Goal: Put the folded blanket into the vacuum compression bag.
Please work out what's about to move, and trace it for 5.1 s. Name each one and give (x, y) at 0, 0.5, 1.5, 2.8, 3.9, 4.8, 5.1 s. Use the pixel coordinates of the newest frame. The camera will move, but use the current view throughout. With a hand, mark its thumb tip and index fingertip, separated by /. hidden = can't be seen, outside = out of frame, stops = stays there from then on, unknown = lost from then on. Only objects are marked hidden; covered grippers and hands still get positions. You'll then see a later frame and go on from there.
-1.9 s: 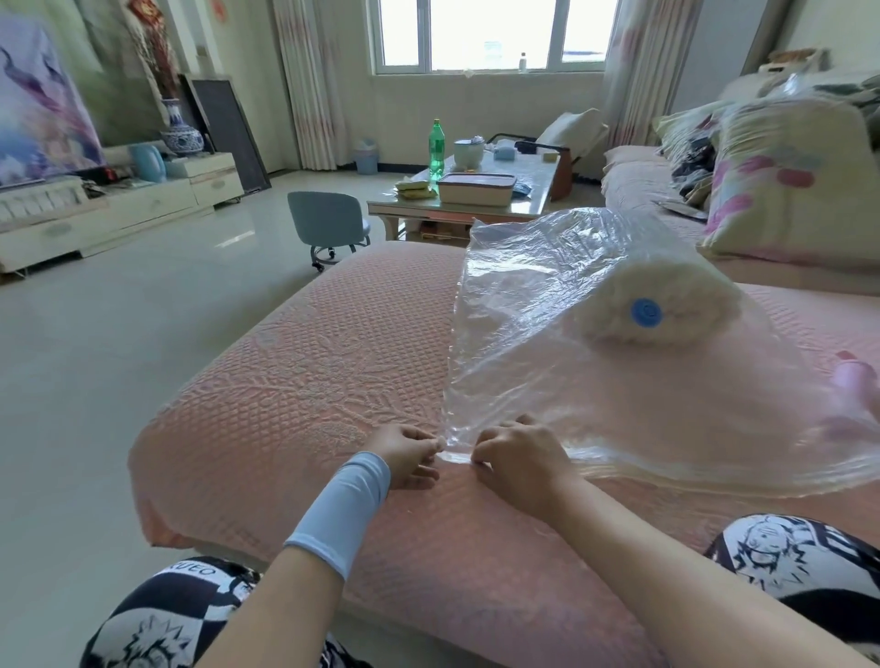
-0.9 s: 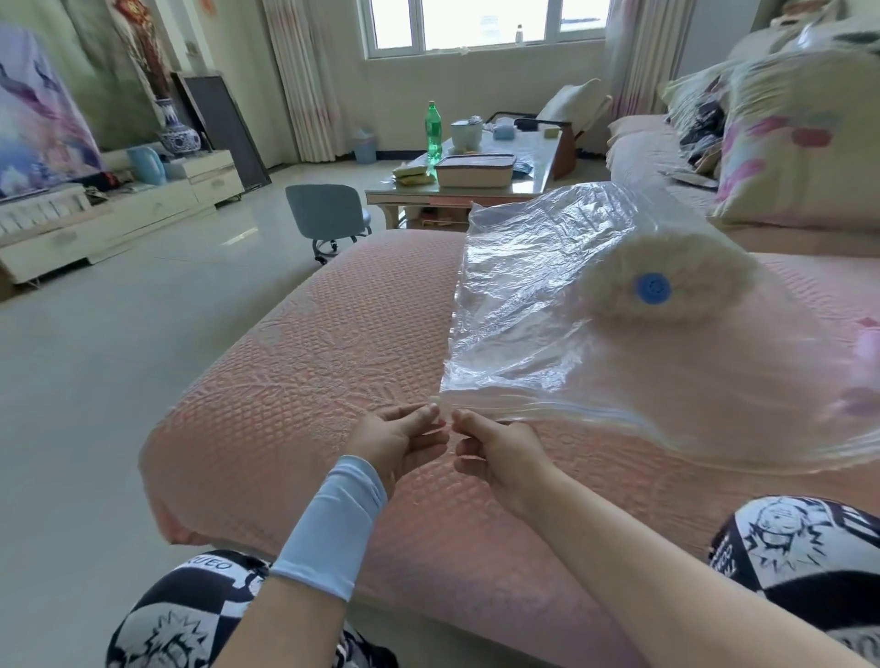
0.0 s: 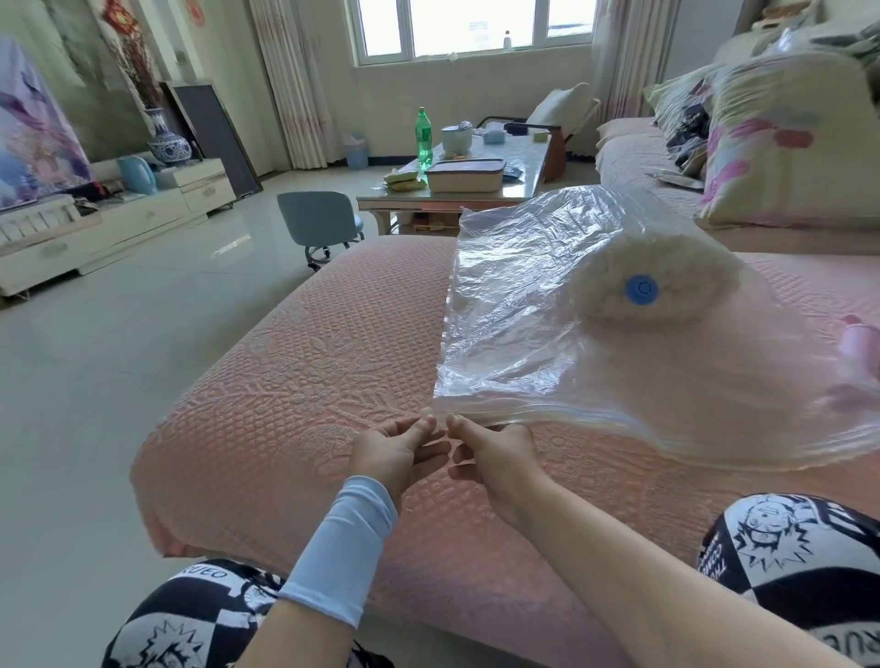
left hand: (436, 421)/(435, 424) (448, 436)/(444, 437) (455, 431)/(457, 434) (443, 435)/(440, 438) (446, 416)/(446, 423) (494, 420)/(494, 426) (480, 409)/(478, 414)
right hand: (446, 420)/(444, 430) (447, 434)/(443, 445) (454, 430)/(449, 444) (471, 425)/(471, 446) (524, 409)/(521, 421) (507, 417)/(510, 430) (559, 415)/(564, 419)

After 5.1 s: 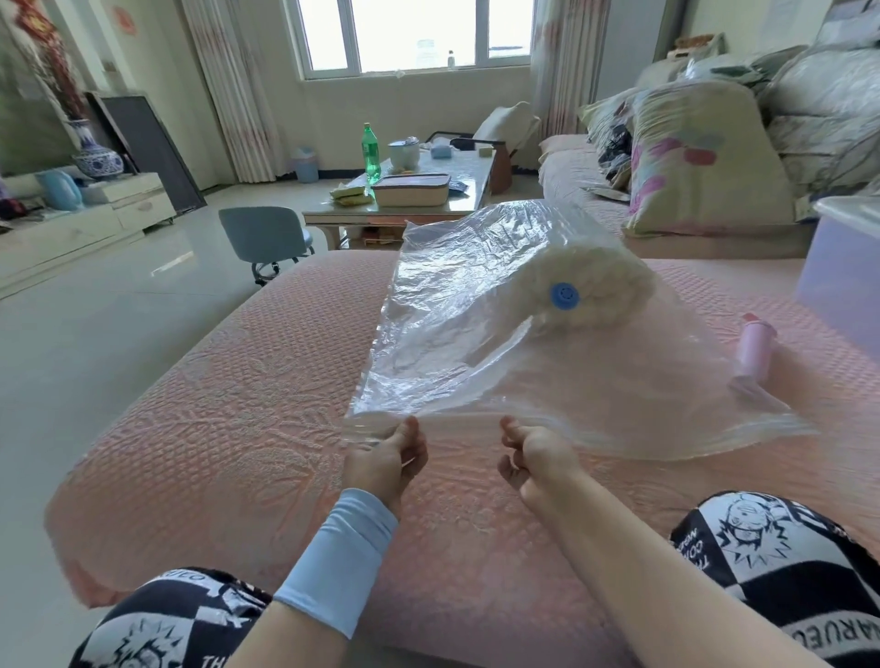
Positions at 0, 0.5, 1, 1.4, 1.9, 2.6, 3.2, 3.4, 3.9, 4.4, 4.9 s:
clear plastic vacuum bag: (547, 331) (539, 331) (536, 332) (533, 327) (533, 330) (522, 327) (515, 329) (518, 328) (520, 331) (513, 328) (500, 329)
left hand: (418, 422)/(415, 426) (472, 416)/(477, 419) (463, 409)/(465, 418) (507, 399)/(509, 416) (525, 413)/(529, 422) (558, 407)/(558, 419) (536, 408)/(536, 412) (555, 393)/(556, 406) (631, 409)/(631, 424) (616, 391)/(617, 406) (667, 413)/(670, 426)
right hand: (495, 421)/(499, 425) (470, 416)/(467, 419) (515, 415)/(520, 418) (530, 408)/(530, 417) (555, 415)/(560, 421) (558, 407)/(555, 415) (619, 413)/(622, 410) (634, 403)/(635, 409) (651, 417)/(660, 420) (700, 404)/(705, 408) (685, 426)/(693, 423)

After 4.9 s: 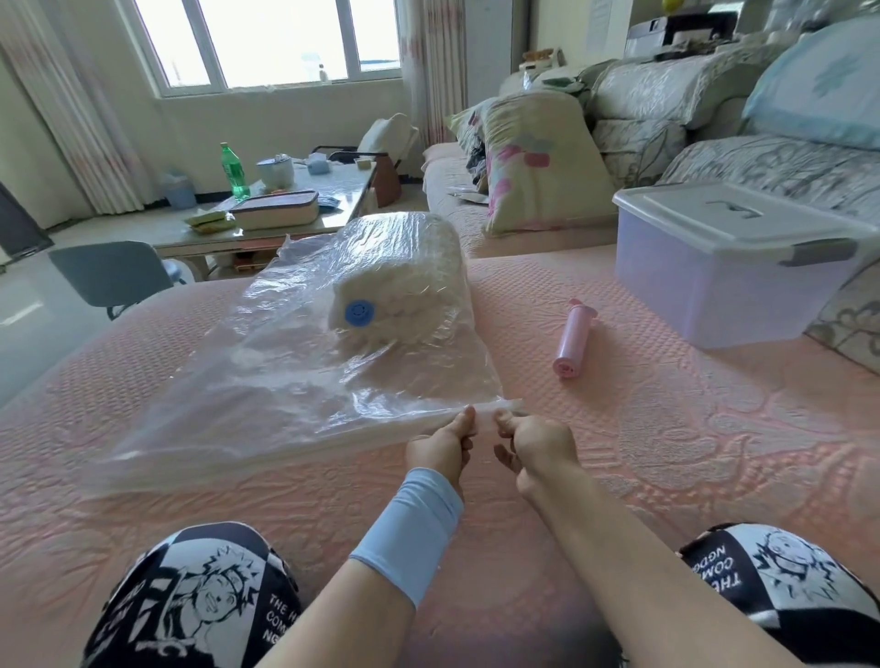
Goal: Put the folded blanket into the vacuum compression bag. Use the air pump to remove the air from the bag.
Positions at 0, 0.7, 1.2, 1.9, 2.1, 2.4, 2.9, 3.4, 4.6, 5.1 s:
clear plastic vacuum bag: (330, 351) (334, 357) (343, 368) (350, 356) (350, 356) (350, 356) (350, 356) (339, 368) (332, 353) (330, 351)
small white sealing clip: hidden hidden hidden (624, 356) (626, 361) (630, 368) (637, 380) stops
left hand: (474, 410)/(473, 423) (488, 436)/(503, 463) (467, 462)/(456, 415) (585, 353)/(589, 328) (587, 361)/(582, 345) (575, 354)/(570, 340) (472, 318)/(486, 311) (344, 335)/(344, 307) (374, 319)/(367, 299) (374, 312)/(367, 288)
right hand: (493, 419)/(496, 415) (515, 422)/(517, 426) (507, 443)/(511, 440) (622, 357)/(622, 359) (625, 350)/(622, 340) (590, 355)/(581, 340) (495, 308)/(488, 304) (363, 319)/(379, 304) (386, 313)/(366, 303) (377, 312)/(373, 292)

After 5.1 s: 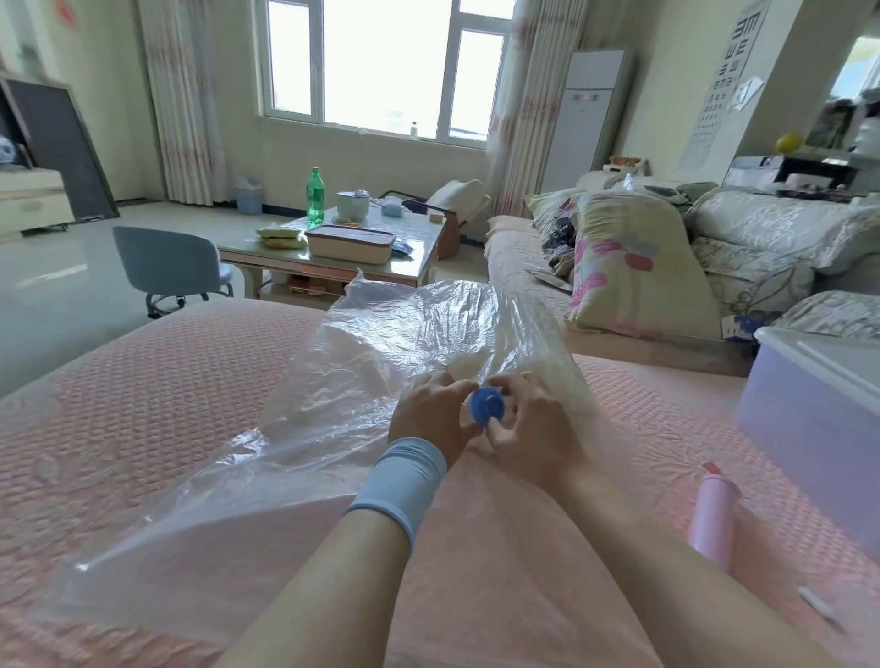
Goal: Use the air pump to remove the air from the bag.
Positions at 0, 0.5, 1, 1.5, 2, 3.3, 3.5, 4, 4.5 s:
clear plastic vacuum bag: (413, 448) (411, 448) (408, 451) (422, 460) (422, 460) (422, 460) (422, 460) (426, 465) (418, 455)
pink hand air pump: (712, 519) (712, 519) (712, 519) (712, 519) (712, 519) (725, 451) (690, 417) (567, 349) (564, 364)
blue valve cap: (485, 405) (484, 408) (481, 413) (504, 451) (586, 436) (782, 594) stops
left hand: (484, 415)/(480, 380) (477, 417)/(473, 379) (461, 415)/(468, 381) (458, 473)/(427, 401) (593, 455)/(592, 415) (715, 476)/(696, 460) (674, 453)/(661, 416) (468, 408)/(447, 395) (440, 402)/(458, 397)
right hand: (489, 417)/(487, 388) (477, 406)/(490, 398) (477, 420)/(486, 402) (497, 461)/(495, 440) (583, 448)/(584, 429) (753, 492)/(751, 531) (701, 429)/(676, 457) (532, 378)/(534, 379) (522, 385)/(522, 387)

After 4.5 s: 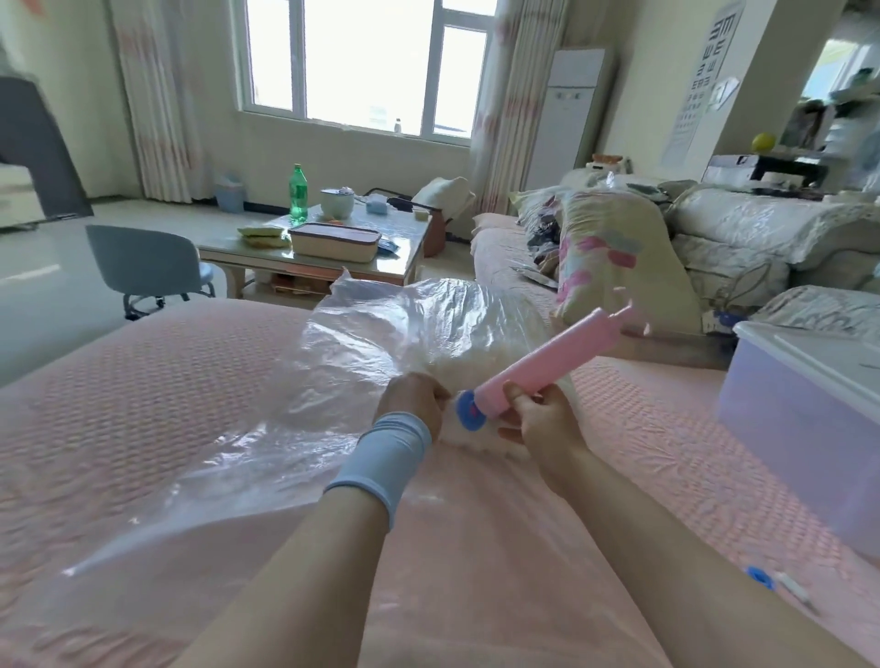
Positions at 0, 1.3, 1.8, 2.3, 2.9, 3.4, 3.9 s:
clear plastic vacuum bag: (406, 455) (394, 456) (398, 450) (396, 449) (392, 452) (400, 453) (401, 490)
pink hand air pump: (550, 361) (566, 353) (568, 347) (564, 341) (569, 353) (549, 342) (479, 384)
left hand: (428, 401)/(445, 396) (466, 386)/(460, 383) (470, 381)/(465, 379) (470, 382)/(464, 376) (466, 377)/(465, 377) (467, 402)/(453, 367) (444, 543)/(379, 448)
right hand: (508, 382)/(509, 384) (507, 390)/(506, 368) (512, 365)/(516, 363) (502, 378)/(510, 359) (500, 351)/(526, 360) (493, 365)/(514, 366) (451, 434)/(481, 399)

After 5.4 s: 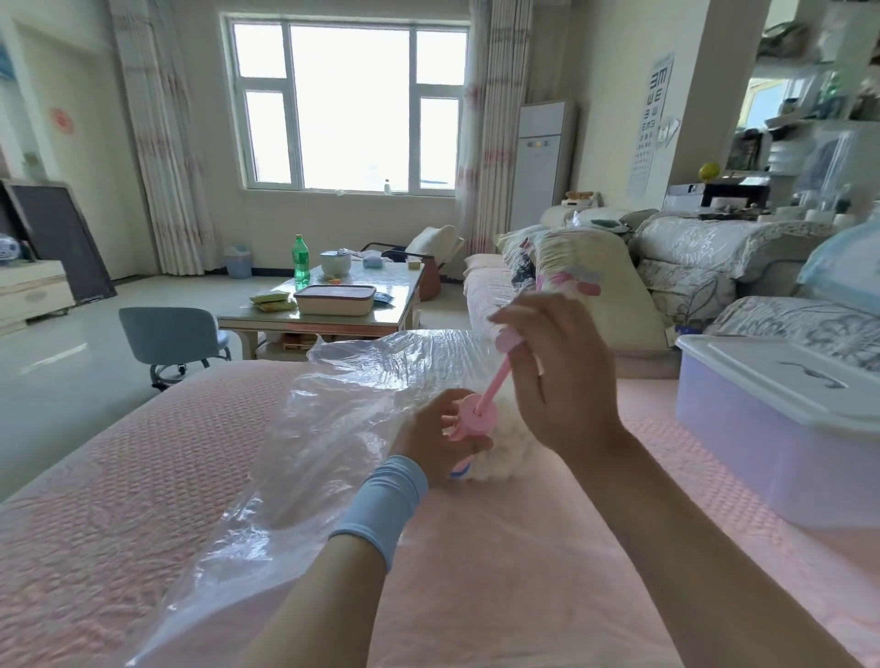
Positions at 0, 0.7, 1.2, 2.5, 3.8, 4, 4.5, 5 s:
pink hand air pump: (476, 413) (466, 419) (456, 421) (439, 414) (430, 402) (435, 403) (437, 403) (440, 410)
left hand: (490, 443)/(478, 403) (481, 442)/(474, 412) (472, 441)/(469, 414) (452, 420)/(446, 384) (397, 332)/(410, 323) (412, 361)/(428, 346) (418, 337)/(426, 322) (420, 337)/(433, 325)
right hand: (519, 328)/(499, 314) (486, 389)/(461, 371) (475, 401)/(448, 381) (452, 437)/(476, 345) (423, 432)/(429, 400) stops

